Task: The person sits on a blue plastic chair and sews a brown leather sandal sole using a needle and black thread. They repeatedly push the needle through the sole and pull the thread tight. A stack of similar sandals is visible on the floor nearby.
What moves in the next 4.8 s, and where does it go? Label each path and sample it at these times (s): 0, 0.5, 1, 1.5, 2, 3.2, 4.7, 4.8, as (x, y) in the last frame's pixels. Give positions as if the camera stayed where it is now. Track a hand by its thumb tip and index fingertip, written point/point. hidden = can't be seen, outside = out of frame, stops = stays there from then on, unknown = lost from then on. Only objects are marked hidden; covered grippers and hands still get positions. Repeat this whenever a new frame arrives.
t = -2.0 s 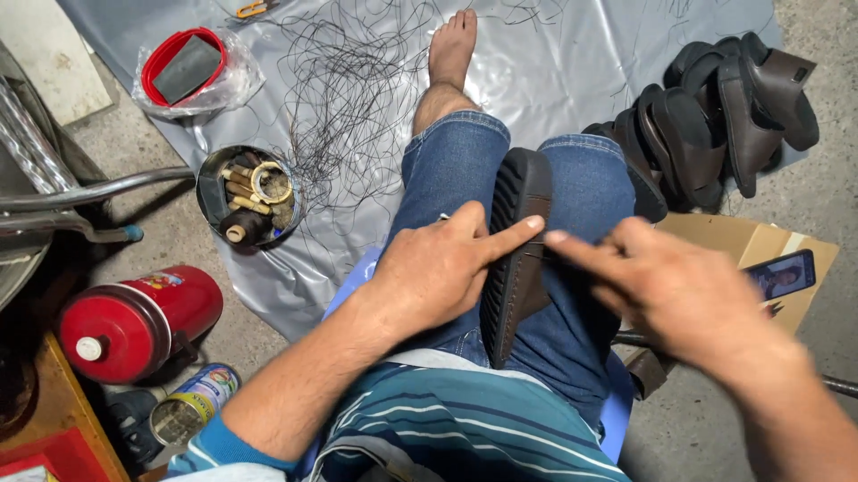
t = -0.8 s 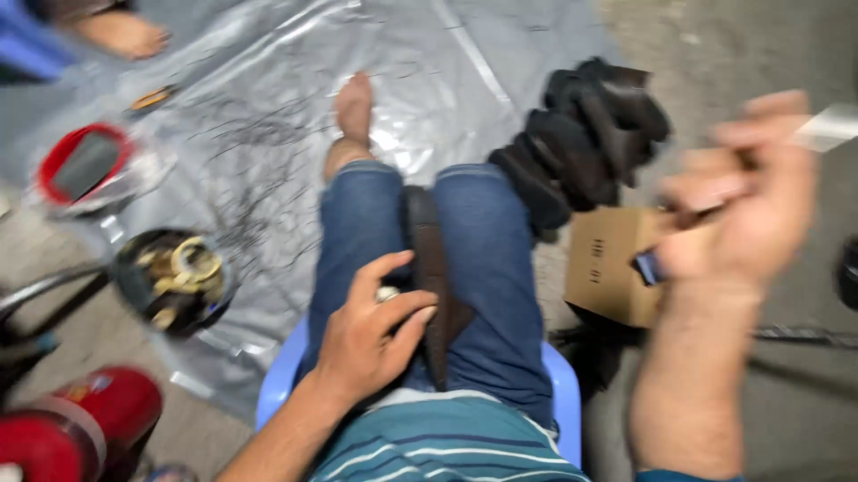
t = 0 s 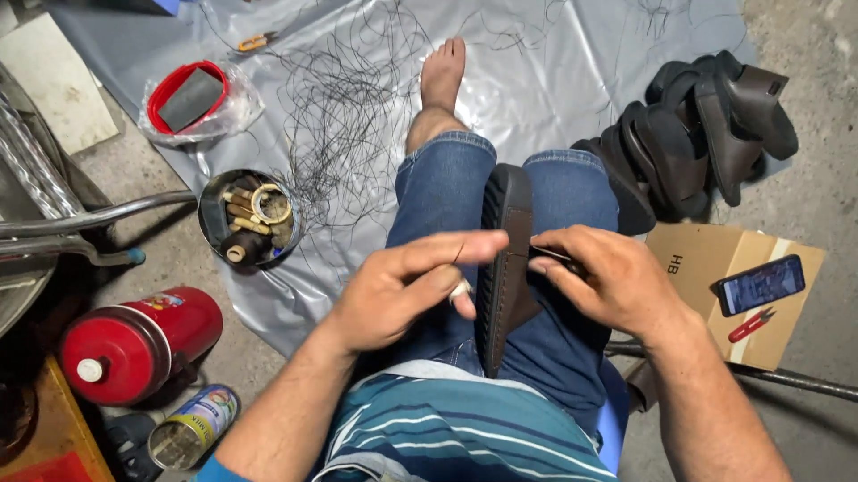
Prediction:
sewing awl needle: (558, 257) (568, 262) (521, 248) (521, 245) hidden (512, 244) hidden hidden
black sewing thread: (463, 249) (525, 252) (489, 253) hidden hidden (491, 245) (543, 273) (542, 271)
left hand: (464, 282)/(493, 255) (473, 261)/(495, 235) (448, 253)/(448, 231) (499, 279)/(492, 252) (498, 277)/(497, 253) (474, 257)/(477, 228) (495, 304)/(501, 299) (490, 297)/(498, 272)
right hand: (538, 267)/(536, 249) (533, 253)/(534, 252) (565, 279)/(524, 242) (561, 269)/(521, 240) (552, 264)/(517, 237) (547, 267)/(518, 241) (804, 185)/(785, 185) (768, 181)/(785, 163)

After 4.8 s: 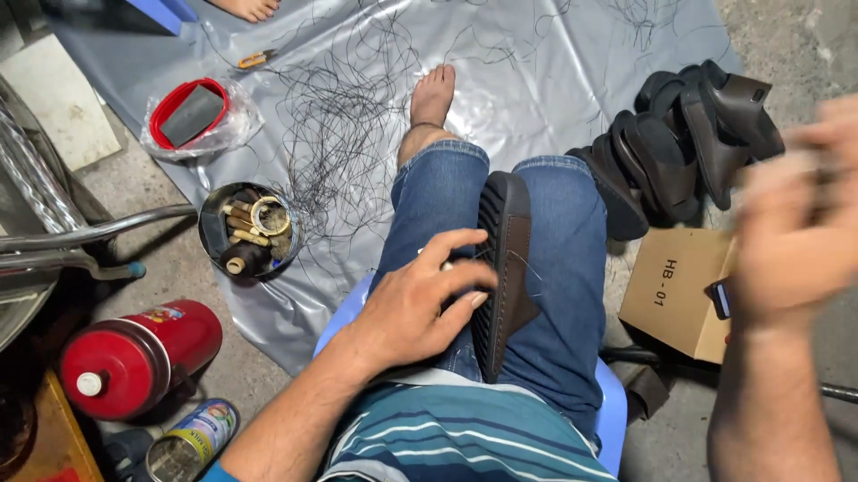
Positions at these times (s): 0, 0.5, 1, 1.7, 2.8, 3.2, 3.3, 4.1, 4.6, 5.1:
brown leather sandal with black sole: (505, 274) (506, 270) (501, 272) (499, 269) (493, 261) (494, 260) (495, 264) (495, 266) (502, 268) (503, 269)
sewing awl needle: hidden (571, 241) (564, 240) (516, 238) (508, 236) hidden hidden hidden (576, 240) (540, 260)
black sewing thread: (532, 270) (521, 242) (520, 251) (433, 222) (411, 243) (471, 250) (475, 235) (536, 237) (531, 243) (519, 261)
left hand: (480, 294)/(488, 270) (471, 304)/(491, 265) (407, 241)/(434, 242) (327, 163)/(277, 134) (500, 274)/(490, 248) (437, 269)/(442, 262) (446, 277)/(452, 276) (499, 264)/(505, 216) (517, 242)/(520, 240) (499, 281)/(498, 269)
right hand: (740, 176)/(754, 158) (539, 239)/(532, 231) (566, 263)/(547, 225) (562, 262)/(516, 231) (528, 248)/(514, 232) (539, 255)/(516, 232) (546, 259)/(516, 234) (619, 267)/(569, 215) (545, 256)/(533, 210) (527, 269)/(538, 267)

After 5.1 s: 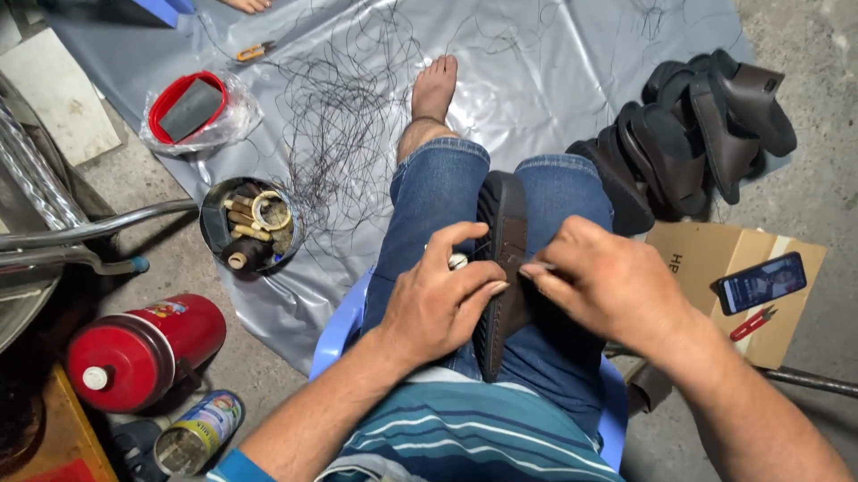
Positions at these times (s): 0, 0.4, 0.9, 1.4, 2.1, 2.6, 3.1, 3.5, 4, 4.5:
sewing awl needle: (540, 265) (540, 254) (540, 240) (556, 208) (516, 234) hidden hidden hidden hidden (591, 258)
black sewing thread: (519, 266) (508, 258) (502, 234) (513, 246) hidden hidden (475, 252) (492, 239) (514, 240) (543, 227)
left hand: (498, 287)/(498, 275) (455, 268)/(470, 236) (485, 294)/(486, 233) (363, 210)/(358, 215) (494, 271)/(482, 241) (493, 271)/(492, 246) (450, 270)/(454, 256) (479, 251)/(485, 239) (453, 262)/(507, 215) (513, 246)/(520, 234)
right hand: (527, 275)/(538, 273) (609, 229)/(616, 176) (523, 232)/(516, 226) (590, 255)/(559, 208) (561, 253)/(514, 229) (545, 257)/(512, 227) (533, 253)/(513, 230) (541, 256)/(512, 231) (598, 266)/(538, 226) (575, 277)/(562, 188)

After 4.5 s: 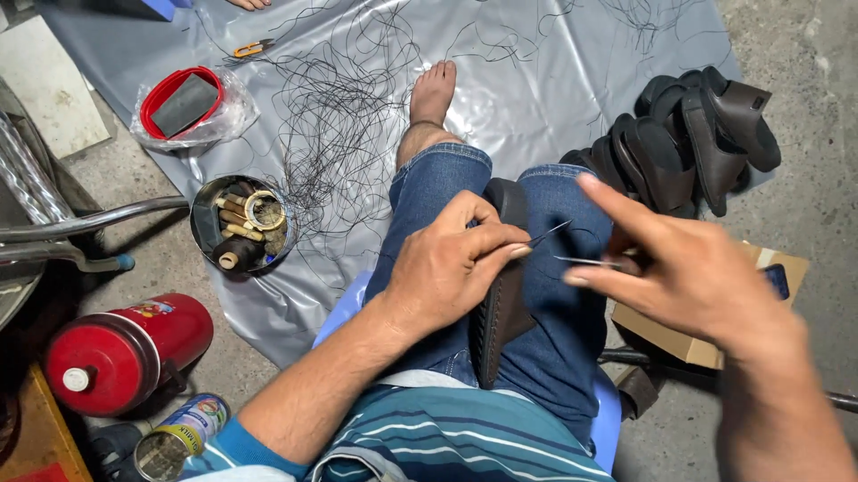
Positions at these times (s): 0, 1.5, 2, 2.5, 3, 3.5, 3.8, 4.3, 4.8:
sewing awl needle: (595, 264) (576, 219) (588, 224) (514, 228) (510, 226) (506, 224) (509, 226) (514, 229) (546, 235)
black sewing thread: (550, 232) (519, 223) (537, 240) hidden hidden hidden (473, 248) (491, 224) (549, 229)
left hand: (520, 250)/(527, 238) (492, 287)/(491, 223) (354, 212)/(359, 218) (499, 270)/(487, 238) (496, 267)/(494, 241) (501, 268)/(497, 242) (442, 265)/(449, 254) (473, 246)/(481, 210) (516, 262)/(522, 209)
right hand: (579, 282)/(568, 193) (538, 220)/(535, 213) (592, 257)/(565, 207) (563, 251)/(515, 225) (557, 255)/(516, 222) (527, 237)/(515, 221) (536, 252)/(516, 224) (536, 254)/(512, 222) (633, 256)/(579, 206)

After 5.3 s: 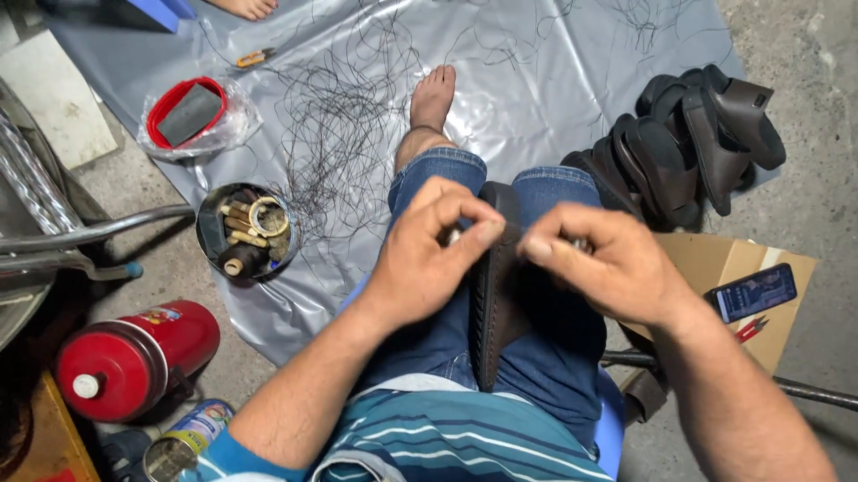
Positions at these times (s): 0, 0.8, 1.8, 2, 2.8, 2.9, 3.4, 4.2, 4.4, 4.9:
brown leather sandal with black sole: (499, 285) (494, 282) (494, 282) (491, 280) (480, 270) (483, 273) (480, 277) (495, 289) stops
sewing awl needle: (574, 245) (733, 91) (544, 222) (508, 226) (502, 220) (505, 224) (526, 228) (562, 235) (574, 237) (567, 248)
black sewing thread: (515, 238) (557, 202) (509, 232) hidden hidden hidden (488, 240) (550, 219) (527, 232) (511, 239)
left hand: (498, 232)/(501, 228) (444, 312)/(465, 327) (441, 237)/(439, 214) (493, 269)/(478, 235) (497, 263)/(493, 239) (501, 264)/(499, 239) (473, 268)/(487, 264) (518, 254)/(522, 211) (508, 233)/(517, 222) (475, 258)/(480, 221)
right hand: (534, 240)/(536, 254) (703, 98)/(680, 102) (592, 250)/(556, 218) (555, 241)/(510, 218) (531, 235)/(514, 219) (528, 235)/(518, 218) (534, 250)/(508, 221) (634, 248)/(577, 203) (551, 251)/(543, 201) (530, 256)/(535, 259)

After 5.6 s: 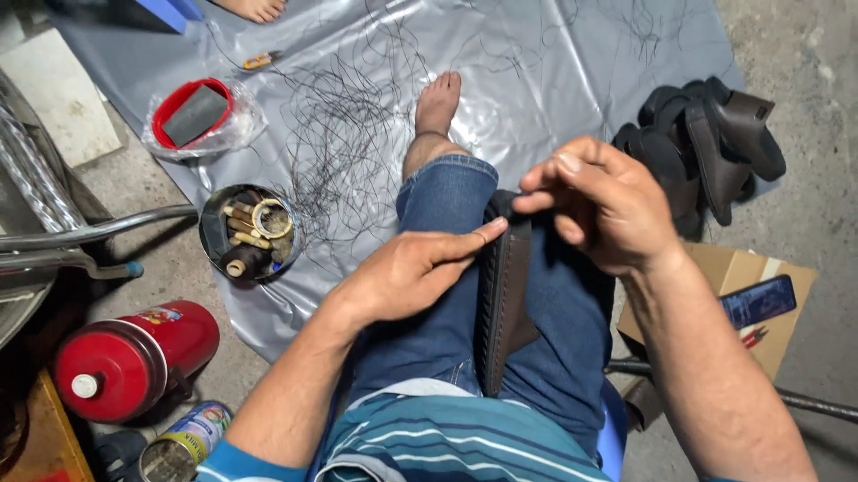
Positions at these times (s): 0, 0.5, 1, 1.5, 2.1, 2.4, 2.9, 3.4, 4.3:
sewing awl needle: (544, 245) (519, 237) (521, 240) (516, 241) (518, 238) (519, 239) (553, 247) (592, 256) (567, 267)
black sewing thread: (516, 225) (456, 238) hidden hidden (487, 255) (500, 238) (559, 233) (541, 245) (524, 246)
left hand: (467, 265)/(502, 224) (432, 240)/(440, 196) (499, 267)/(508, 209) (499, 266)/(506, 212) (463, 295)/(470, 289) (479, 258)/(486, 241) (479, 264)/(511, 224) (519, 248)/(524, 239) (489, 250)/(498, 222)
right hand: (565, 160)/(567, 173) (568, 269)/(528, 231) (563, 272)/(522, 236) (542, 262)/(519, 236) (538, 264)/(521, 235) (539, 266)/(520, 235) (647, 286)/(592, 231) (560, 258)/(560, 237) (546, 255)/(541, 243)

